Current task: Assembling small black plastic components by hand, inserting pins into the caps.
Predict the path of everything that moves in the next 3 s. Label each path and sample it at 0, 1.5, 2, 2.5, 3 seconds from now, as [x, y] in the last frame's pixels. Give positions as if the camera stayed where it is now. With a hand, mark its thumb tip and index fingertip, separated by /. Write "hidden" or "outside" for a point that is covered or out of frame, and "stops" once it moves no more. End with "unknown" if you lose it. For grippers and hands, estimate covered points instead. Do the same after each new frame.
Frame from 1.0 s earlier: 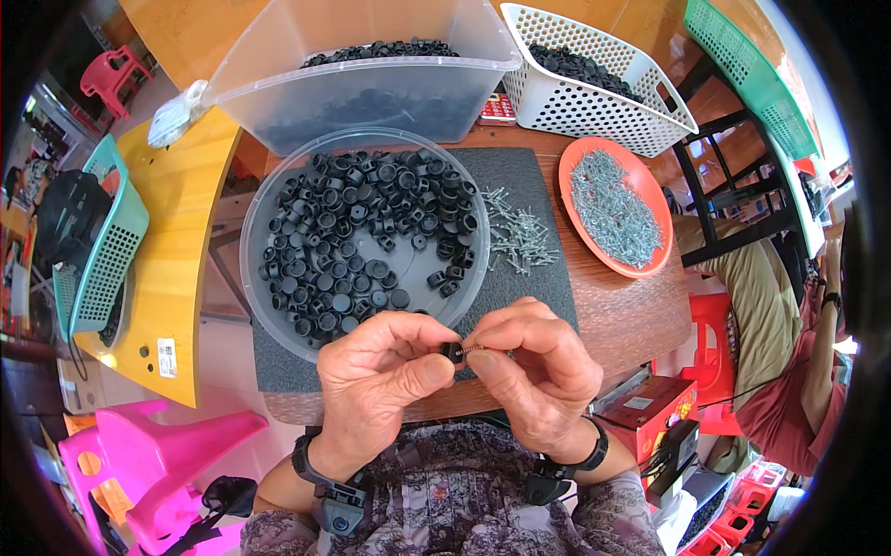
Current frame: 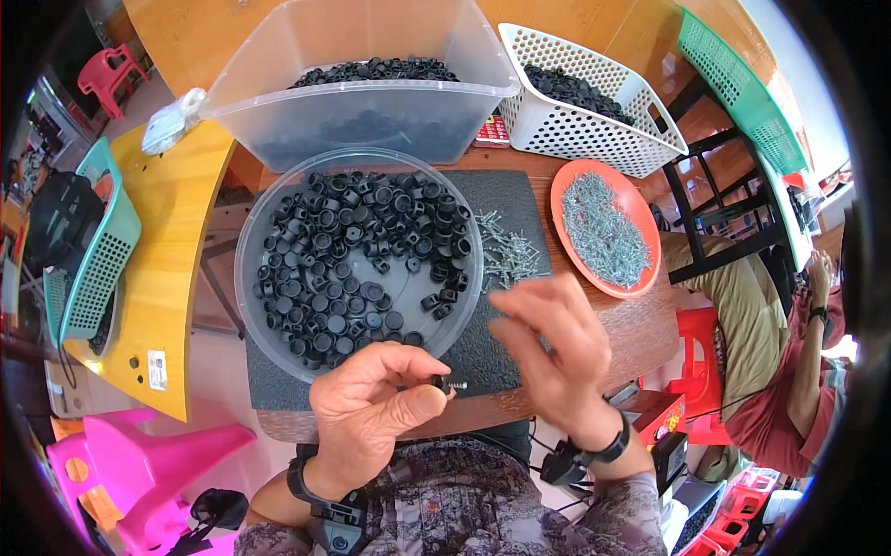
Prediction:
small black plastic cap: [439, 384] [368, 353] [430, 328] [450, 342] [480, 349]
small silver metal pin: [457, 385] [384, 351] [441, 329] hidden hidden
left hand: [445, 393]/[429, 366] [361, 361]/[359, 339] [413, 347]/[413, 319] [425, 357]/[431, 331] [450, 376]/[446, 346]
right hand: [497, 337]/[500, 310] [404, 288]/[402, 278] [453, 339]/[444, 311] [457, 361]/[457, 324] [502, 362]/[495, 332]

